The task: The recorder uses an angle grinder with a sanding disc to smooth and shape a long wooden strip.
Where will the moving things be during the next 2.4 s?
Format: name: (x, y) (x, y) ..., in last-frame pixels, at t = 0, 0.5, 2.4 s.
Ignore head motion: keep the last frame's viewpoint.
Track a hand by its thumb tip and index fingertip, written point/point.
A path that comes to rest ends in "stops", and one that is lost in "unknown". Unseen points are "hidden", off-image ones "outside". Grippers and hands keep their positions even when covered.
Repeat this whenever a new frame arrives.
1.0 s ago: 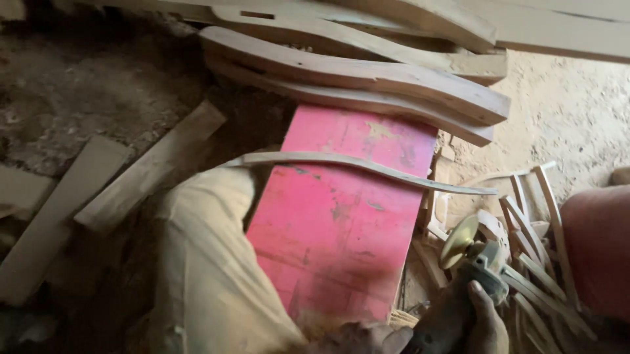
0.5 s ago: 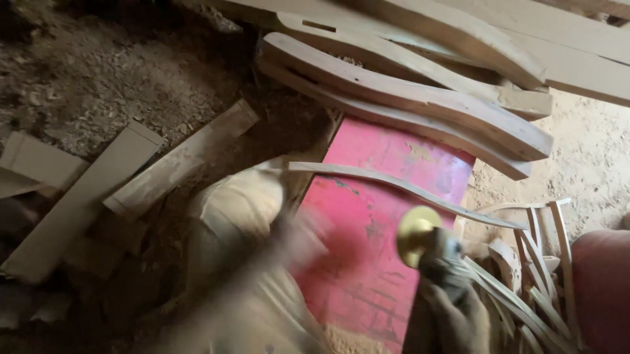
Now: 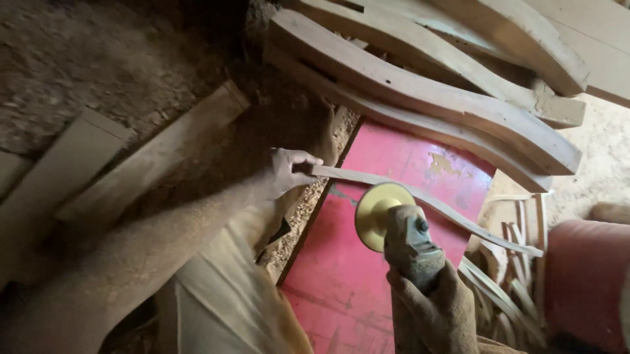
angle grinder with sanding disc: (408, 241) (378, 215) (359, 288)
long thin curved wooden strip: (428, 200) (424, 195) (505, 258)
left hand: (316, 183)/(322, 163) (322, 188)/(325, 172) (301, 118)/(298, 126)
right hand: (394, 275)/(419, 255) (361, 246)/(395, 227) (381, 318)/(342, 310)

